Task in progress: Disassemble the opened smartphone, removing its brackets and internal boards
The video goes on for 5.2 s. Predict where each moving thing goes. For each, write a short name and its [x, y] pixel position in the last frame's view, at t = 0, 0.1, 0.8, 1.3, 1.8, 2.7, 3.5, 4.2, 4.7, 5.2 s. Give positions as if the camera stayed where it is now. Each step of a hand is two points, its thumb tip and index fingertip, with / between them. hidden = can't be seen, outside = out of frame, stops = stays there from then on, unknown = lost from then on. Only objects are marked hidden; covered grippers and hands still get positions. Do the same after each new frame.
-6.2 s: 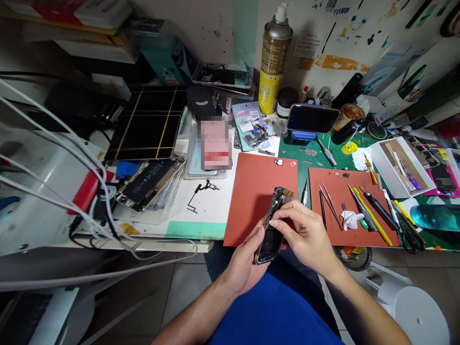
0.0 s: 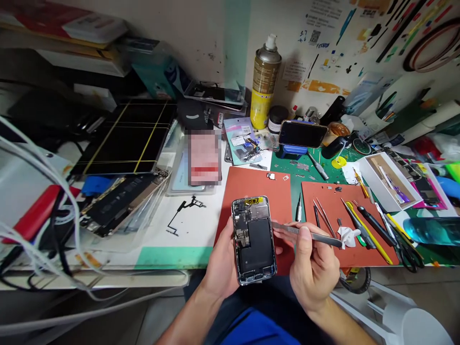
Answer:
flat metal pry tool: [306, 235] [305, 234] [301, 232] [298, 232] [304, 229] [300, 220] [297, 217] [302, 220] [297, 217] [303, 223]
left hand: [238, 218]/[265, 215] [239, 218]/[260, 213] [236, 219]/[258, 213] [237, 221]/[255, 212] [238, 223]/[252, 215] [236, 223]/[255, 221] [232, 217]/[260, 222] [231, 216]/[256, 216] [234, 220]/[254, 216] [237, 231]/[245, 220]
right hand: [299, 235]/[296, 225] [297, 235]/[293, 226] [292, 234]/[288, 220] [289, 234]/[285, 222] [299, 230]/[294, 224] [303, 217]/[296, 219] [301, 212]/[293, 216] [304, 215]/[297, 218] [303, 212]/[294, 215] [309, 217]/[301, 221]

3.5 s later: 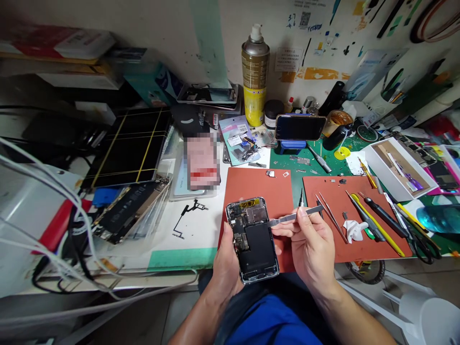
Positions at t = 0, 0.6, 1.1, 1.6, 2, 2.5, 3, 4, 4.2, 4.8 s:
flat metal pry tool: [295, 216] [302, 218] [296, 216] [303, 222] [306, 227] [309, 230] [315, 246] [308, 228] [334, 243] hidden
left hand: [233, 218]/[263, 220] [232, 217]/[258, 215] [234, 221]/[256, 215] [237, 232]/[246, 220] [233, 230]/[229, 209] [255, 249]/[255, 235] [254, 248]/[257, 238] stops
right hand: [299, 210]/[292, 214] [303, 213]/[296, 216] [301, 210]/[294, 213] [308, 215]/[301, 219] [312, 221]/[303, 221] [313, 224]/[304, 224] [309, 242]/[302, 236] [313, 223]/[302, 226] [320, 236]/[310, 237] [288, 259]/[271, 250]

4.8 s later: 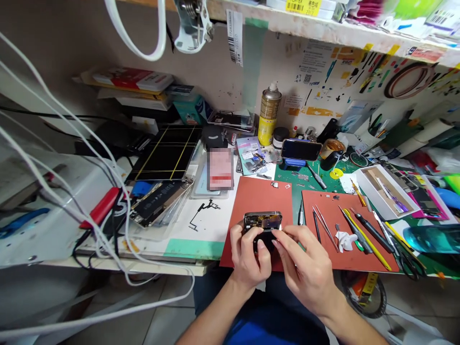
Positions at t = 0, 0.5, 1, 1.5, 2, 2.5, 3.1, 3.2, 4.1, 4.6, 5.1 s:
opened smartphone: [262, 230] [267, 228] [272, 228] [274, 230] [274, 229] [271, 226] [259, 228] [260, 228] [261, 228] [261, 231] [262, 234]
left hand: [259, 242]/[263, 230] [256, 243]/[263, 231] [246, 235]/[251, 219] [247, 235]/[253, 220] [246, 239]/[251, 220] [253, 234]/[253, 217] [251, 214]/[251, 209] [252, 215]/[253, 209] [247, 213]/[272, 210] [244, 217]/[266, 209] [243, 220]/[264, 210]
right hand: [286, 247]/[274, 235] [274, 244]/[265, 232] [280, 237]/[267, 228] [279, 237]/[268, 231] [281, 235]/[269, 231] [284, 235]/[269, 226] [289, 250]/[281, 244] [286, 252]/[277, 246] [284, 250]/[275, 245] [280, 250]/[269, 247] [277, 253]/[267, 250]

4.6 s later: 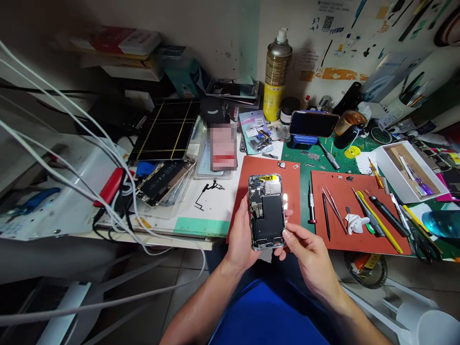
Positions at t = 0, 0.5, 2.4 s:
right hand: [284, 231]/[273, 228] [281, 233]/[271, 230] [418, 219]/[414, 228]

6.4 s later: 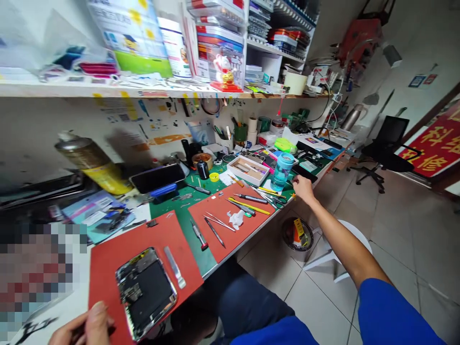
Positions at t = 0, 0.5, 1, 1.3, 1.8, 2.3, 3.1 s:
right hand: [288, 183]/[291, 179] [258, 191]/[260, 190] [237, 186]/[241, 181] [243, 183]/[246, 178] [239, 185]/[242, 180] [238, 181]/[241, 180] unknown

